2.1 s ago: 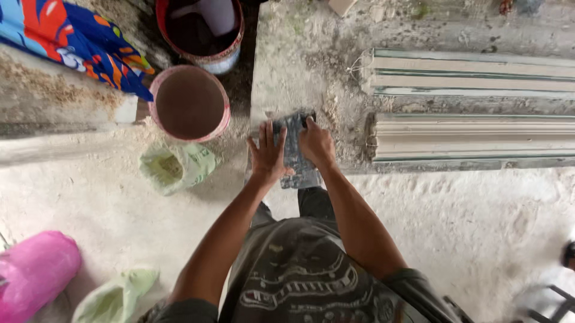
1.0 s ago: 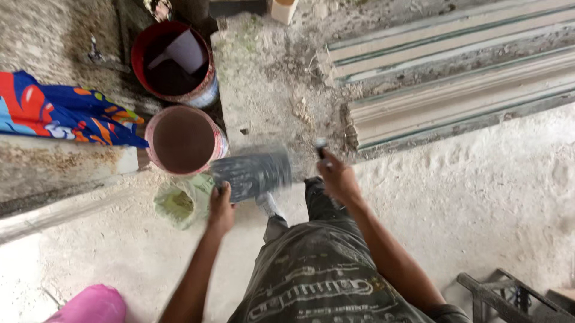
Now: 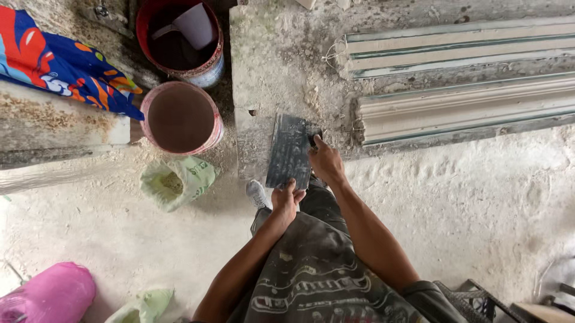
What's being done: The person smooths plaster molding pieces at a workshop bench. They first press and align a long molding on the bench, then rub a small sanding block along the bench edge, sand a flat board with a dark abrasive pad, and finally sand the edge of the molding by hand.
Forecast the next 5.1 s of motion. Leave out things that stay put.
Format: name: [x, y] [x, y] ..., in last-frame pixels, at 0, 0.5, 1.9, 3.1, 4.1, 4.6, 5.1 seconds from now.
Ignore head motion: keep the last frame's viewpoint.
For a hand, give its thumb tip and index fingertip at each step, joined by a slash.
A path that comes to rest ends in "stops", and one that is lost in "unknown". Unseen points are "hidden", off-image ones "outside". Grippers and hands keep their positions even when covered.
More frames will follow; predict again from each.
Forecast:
dark rectangular flat plate: [291, 153] [289, 156] [295, 155] [299, 152] [262, 159] [294, 168] [330, 136]
small dark hand scraper: [314, 139] [318, 166] [305, 132] [287, 131] [294, 166] [317, 177] [364, 134]
left hand: [294, 174]/[289, 179] [293, 177]/[287, 182] [301, 174]/[300, 183] [290, 170]/[287, 180] [236, 163]/[235, 152] [265, 169]/[271, 170] [306, 120]/[299, 122]
right hand: [309, 157]/[314, 144] [312, 171]/[314, 158] [303, 152]/[306, 142] [282, 149]/[287, 135] [280, 167]/[295, 160] [306, 176]/[303, 179] [348, 145]/[344, 140]

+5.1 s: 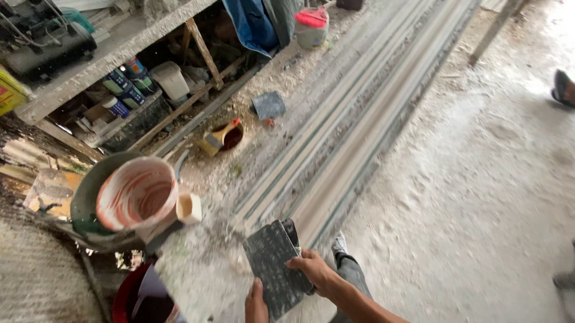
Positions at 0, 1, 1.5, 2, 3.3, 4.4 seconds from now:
dark rectangular flat plate: [276, 268] [289, 100] [284, 95] stops
small dark hand scraper: [295, 244] [299, 108] [311, 154] [384, 205] hidden [318, 247]
left hand: [257, 271]/[260, 274] [304, 210]/[295, 214] [312, 205]/[299, 204] [324, 204]/[312, 196] [307, 252]/[309, 259] [321, 248]/[322, 251]
right hand: [292, 263]/[287, 262] [291, 96]/[291, 107] [307, 161]/[312, 168] [382, 214]/[380, 219] [313, 274]/[307, 269] [334, 247]/[312, 247]

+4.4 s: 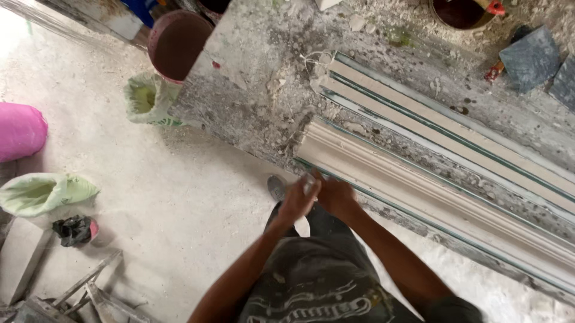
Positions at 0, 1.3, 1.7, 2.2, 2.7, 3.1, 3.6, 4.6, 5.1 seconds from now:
small dark hand scraper: [316, 176] [292, 170] [308, 203] [317, 198] [290, 177] [342, 203] [292, 190] [347, 207] [391, 225]
left hand: [316, 184]/[313, 181] [256, 165]/[246, 177] [286, 167]/[296, 155] [268, 178]/[295, 170] [272, 167]/[294, 164] [272, 165]/[293, 166] [270, 165]/[293, 164] [326, 165]/[326, 157] [390, 205]/[408, 194]
right hand: [319, 194]/[316, 169] [286, 182]/[289, 165] [305, 208]/[312, 202] [313, 196]/[311, 195] [286, 174]/[294, 180] [342, 202]/[338, 197] [296, 195]/[290, 184] [344, 207]/[339, 200] [385, 222]/[380, 215]

